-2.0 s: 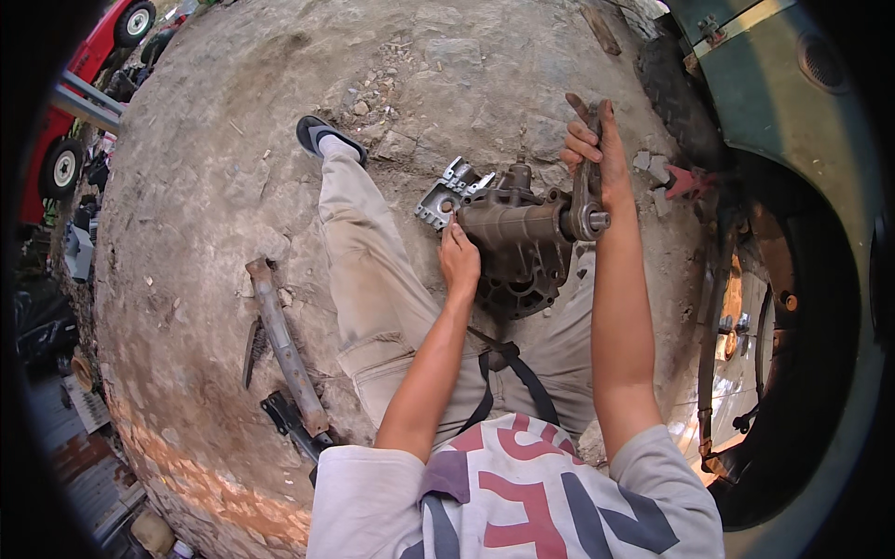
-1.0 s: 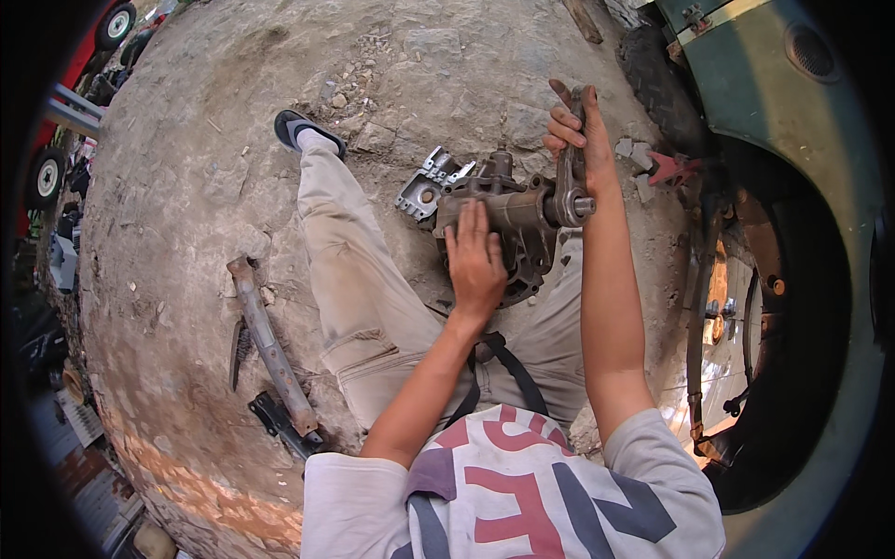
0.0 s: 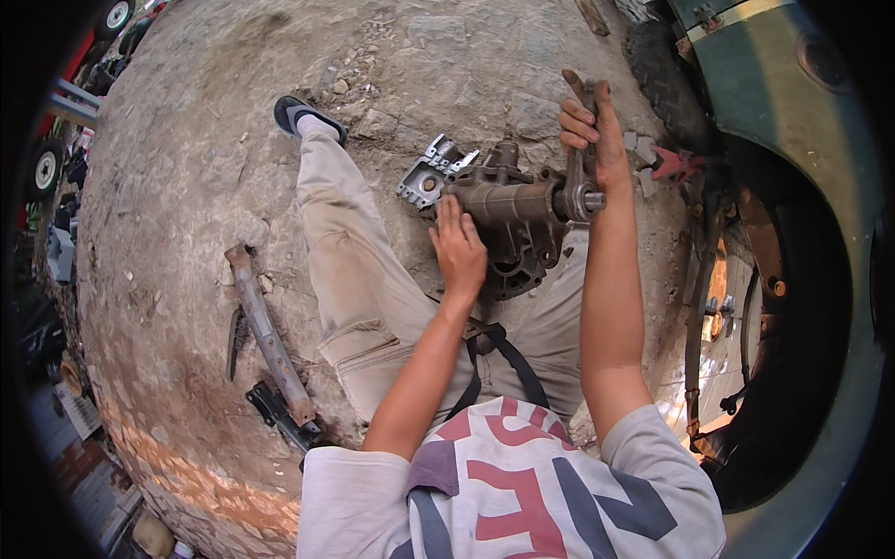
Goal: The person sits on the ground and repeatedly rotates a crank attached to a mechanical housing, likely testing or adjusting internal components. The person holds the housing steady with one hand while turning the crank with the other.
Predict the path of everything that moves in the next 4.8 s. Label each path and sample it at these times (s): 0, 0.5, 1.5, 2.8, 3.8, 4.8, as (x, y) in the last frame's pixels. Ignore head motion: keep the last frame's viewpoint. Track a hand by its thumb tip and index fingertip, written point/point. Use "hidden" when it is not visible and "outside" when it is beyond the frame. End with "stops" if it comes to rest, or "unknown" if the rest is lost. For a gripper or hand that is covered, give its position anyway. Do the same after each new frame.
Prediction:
left hand: (465, 217)/(452, 194) (476, 218)/(461, 189) (488, 201)/(489, 178) (519, 198)/(541, 174) (534, 198)/(543, 171) (489, 257)/(487, 225)

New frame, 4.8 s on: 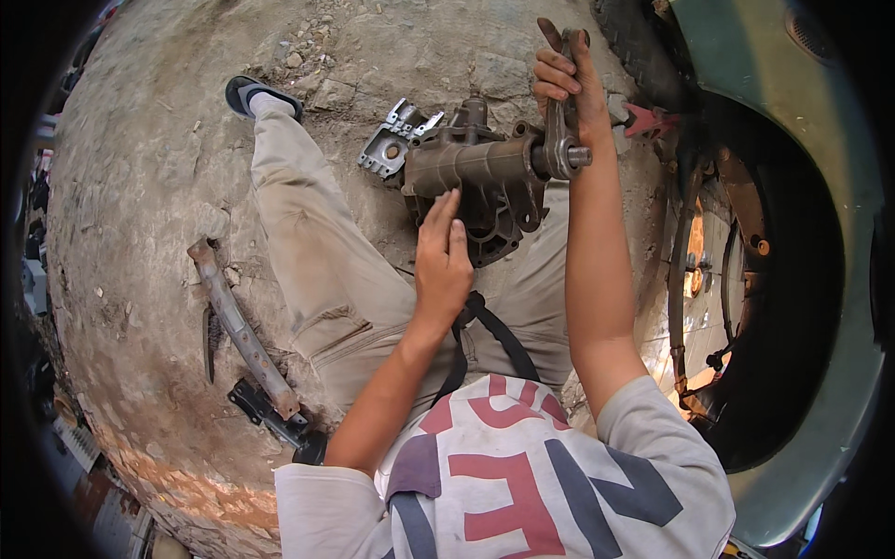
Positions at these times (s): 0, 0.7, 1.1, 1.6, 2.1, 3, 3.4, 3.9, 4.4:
left hand: (461, 224)/(457, 190) (484, 240)/(472, 202) (483, 248)/(475, 207) (480, 251)/(476, 210) (468, 257)/(470, 219) (462, 220)/(452, 215) (472, 224)/(469, 212) stops

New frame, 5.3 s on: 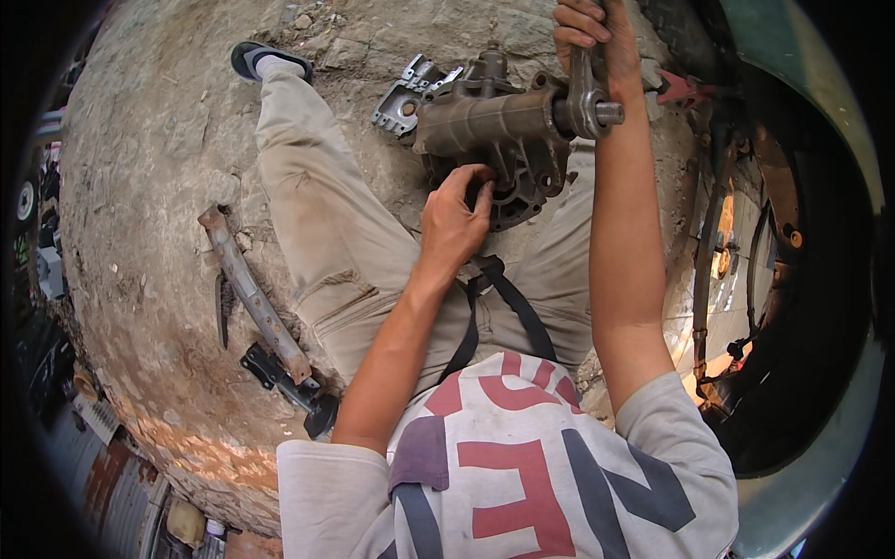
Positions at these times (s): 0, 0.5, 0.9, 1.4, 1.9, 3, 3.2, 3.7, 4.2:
left hand: (490, 186)/(487, 171) (491, 191)/(487, 179) (493, 190)/(489, 179) (495, 188)/(490, 178) (495, 186)/(491, 178) (509, 198)/(501, 182) (532, 202)/(524, 185) (541, 196)/(534, 177) (541, 194)/(534, 179)

